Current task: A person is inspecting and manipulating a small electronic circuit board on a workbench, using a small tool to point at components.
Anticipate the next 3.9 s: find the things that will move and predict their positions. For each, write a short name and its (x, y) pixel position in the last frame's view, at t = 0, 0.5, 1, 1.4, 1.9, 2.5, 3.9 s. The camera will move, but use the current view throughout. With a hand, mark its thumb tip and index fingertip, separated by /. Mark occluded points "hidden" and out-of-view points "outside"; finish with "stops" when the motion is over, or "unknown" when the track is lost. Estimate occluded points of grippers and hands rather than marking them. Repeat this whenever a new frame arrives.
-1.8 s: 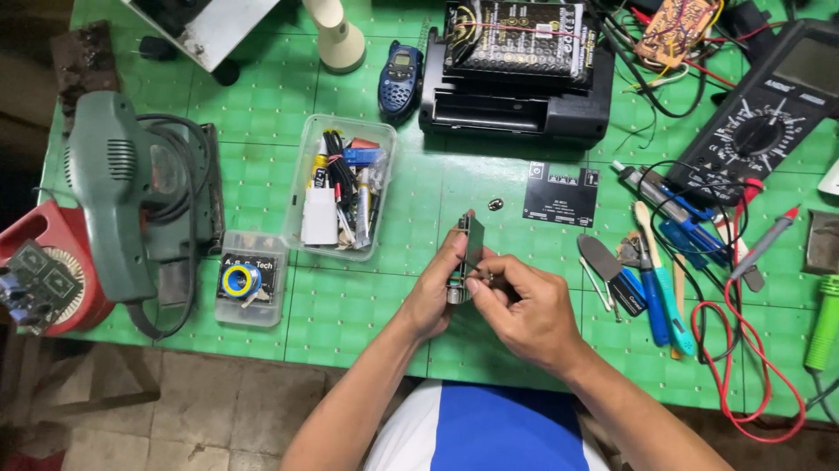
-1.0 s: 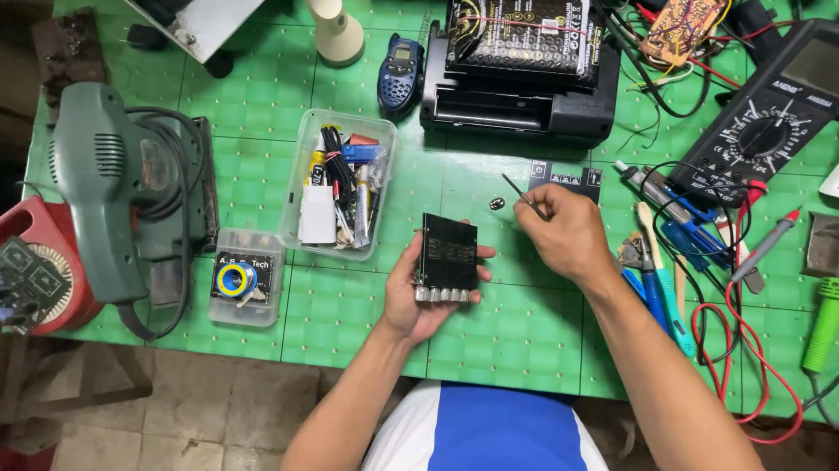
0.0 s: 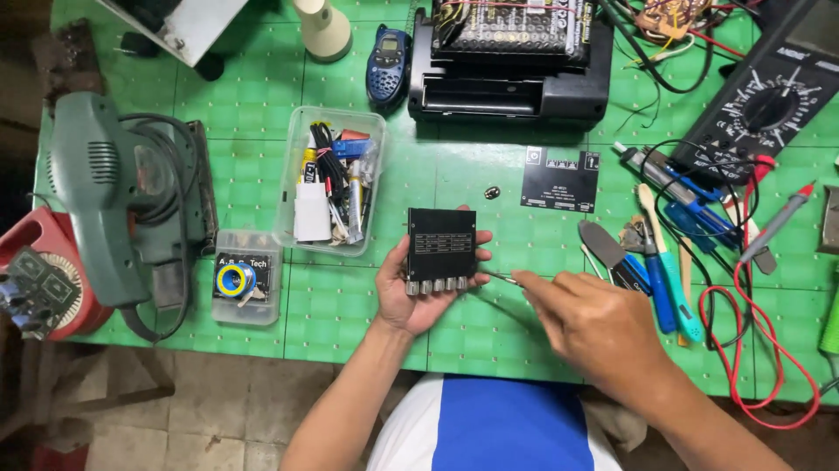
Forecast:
black cover plate with printed table: (442, 243) (448, 245) (451, 246) (455, 249) stops
left hand: (407, 236)/(466, 213) (414, 236)/(468, 217) (419, 240)/(470, 215) (430, 248)/(471, 214) (435, 257)/(470, 215) (434, 251)/(472, 214) (433, 251)/(470, 213)
right hand: (536, 294)/(518, 277) (518, 286)/(520, 283) (518, 285)/(521, 283) (514, 290)/(525, 294) (520, 287)/(524, 323) (519, 289)/(538, 293) (515, 289)/(537, 281)

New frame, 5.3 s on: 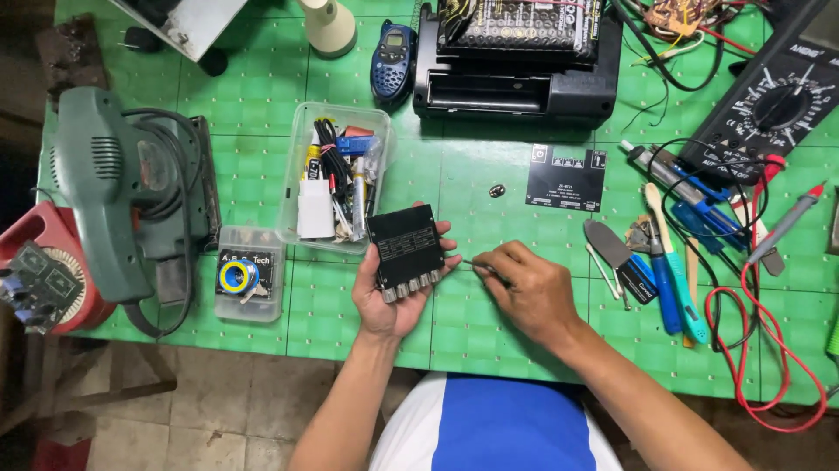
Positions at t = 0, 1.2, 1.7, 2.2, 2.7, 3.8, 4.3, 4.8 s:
black amplifier circuit board with silver knobs: (406, 254) (419, 253) (428, 249) (454, 249) (467, 250) (468, 251) (461, 248) (457, 245)
black cover plate with printed table: (406, 243) (418, 244) (428, 239) (454, 240) (469, 241) (470, 242) (498, 223) (526, 195)
small thin screwdriver: (484, 268) (521, 182) (532, 253) (546, 275) hidden hidden hidden (553, 278)
left hand: (372, 247)/(415, 210) (380, 234)/(438, 215) (387, 231)/(451, 213) (417, 229)/(487, 220) (431, 229)/(499, 222) (432, 229)/(503, 221) (429, 228)/(484, 217) (417, 226)/(487, 216)
right hand: (480, 268)/(476, 265) (506, 187)/(502, 183) (544, 262)/(542, 253) (542, 286)/(558, 261) (496, 287)/(505, 206) (487, 282)/(506, 199) (514, 273)/(538, 183) (541, 250)/(548, 190)

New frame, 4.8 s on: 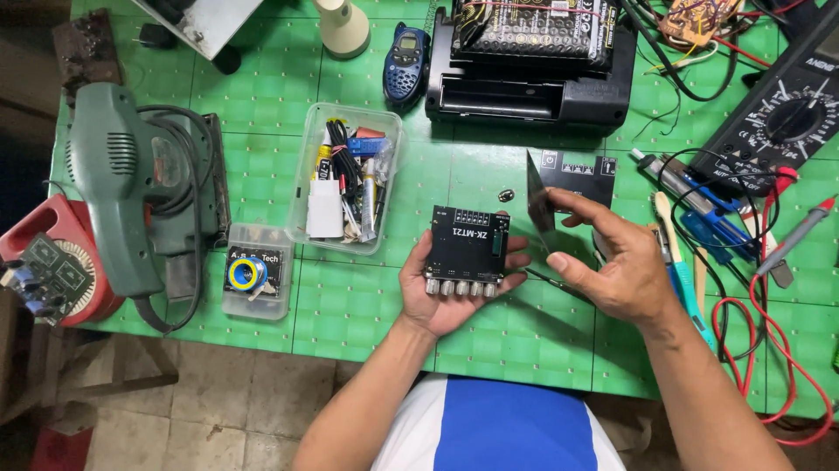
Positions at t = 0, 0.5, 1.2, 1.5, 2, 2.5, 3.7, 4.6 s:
black amplifier circuit board with silver knobs: (467, 250) (465, 249) (451, 261) (431, 285) (432, 284) (434, 280) (439, 247) (448, 255)
black cover plate with printed table: (539, 203) (541, 200) (535, 207) (562, 175) (459, 184) (462, 194) stops
small thin screwdriver: (560, 285) (560, 285) (560, 285) (560, 285) (560, 285) (560, 285) (581, 275) hidden
left hand: (427, 230)/(497, 222) (423, 229)/(496, 222) (405, 242)/(477, 227) (388, 268)/(449, 249) (389, 268)/(456, 253) (394, 264)/(459, 250) (400, 228)/(472, 216) (407, 236)/(469, 222)
right hand: (551, 258)/(560, 198) (546, 253)/(553, 192) (542, 259)/(563, 185) (568, 231)/(596, 155) (485, 217)/(477, 140) (486, 226)/(481, 142) (598, 294)/(599, 291) (613, 254)/(620, 241)

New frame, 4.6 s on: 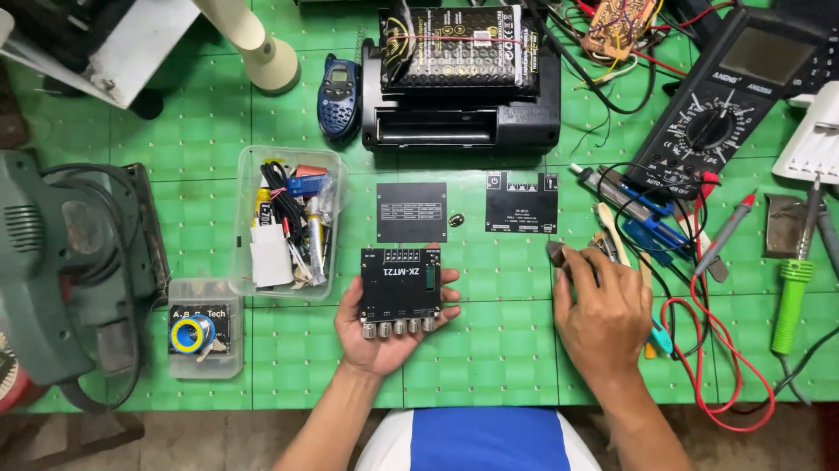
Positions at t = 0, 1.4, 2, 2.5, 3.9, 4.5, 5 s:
black amplifier circuit board with silver knobs: (400, 290) (381, 314) (377, 311) (380, 298) (413, 292) stops
left hand: (355, 276)/(417, 253) (335, 304)/(391, 279) (334, 303)/(383, 274) (329, 286)/(403, 261) (367, 276)/(451, 247) stops
right hand: (563, 267)/(567, 254) (433, 295)/(430, 242) (439, 296)/(444, 256) (472, 280)/(466, 264) (481, 324)/(460, 312) stops

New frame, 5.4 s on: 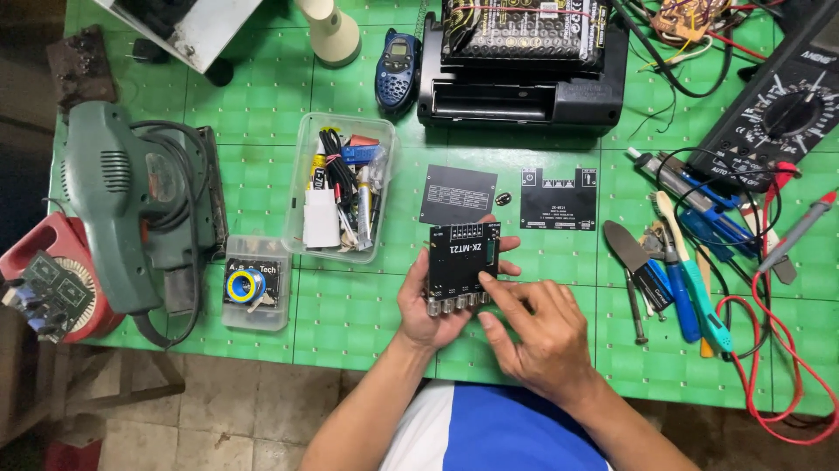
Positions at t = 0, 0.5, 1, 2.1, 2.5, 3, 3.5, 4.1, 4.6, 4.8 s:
black amplifier circuit board with silver knobs: (463, 267) (473, 273) (484, 272) (504, 277) (507, 283) stops
left hand: (426, 250)/(491, 219) (450, 267)/(460, 216) (446, 271)/(448, 222) (480, 279)/(474, 240) (488, 289)/(477, 245) (491, 291)/(480, 247) (481, 283)/(462, 246) (480, 281)/(463, 246) (458, 276)/(468, 255) (453, 278)/(465, 256)
right hand: (483, 312)/(484, 274) (485, 316)/(484, 279) (506, 304)/(502, 314) (550, 290)/(529, 297) (549, 293)/(527, 299) (550, 296)/(528, 300) (547, 303)/(554, 335) (550, 303)/(547, 330) (558, 297)/(535, 308) (557, 297)/(533, 304)

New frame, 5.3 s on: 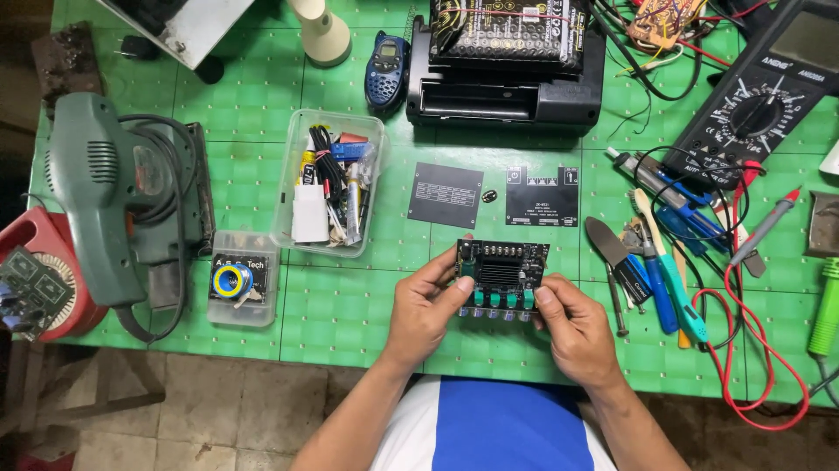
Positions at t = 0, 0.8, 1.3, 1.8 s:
black amplifier circuit board with silver knobs: (501, 277) (496, 290) (470, 293) (471, 293)
left hand: (471, 279)/(469, 237) (474, 274)/(472, 253) (470, 271)/(504, 261) (478, 275)/(508, 269)
right hand: (543, 290)/(523, 300) (515, 338)/(522, 324) (443, 342)/(466, 321) (432, 349)/(463, 319)

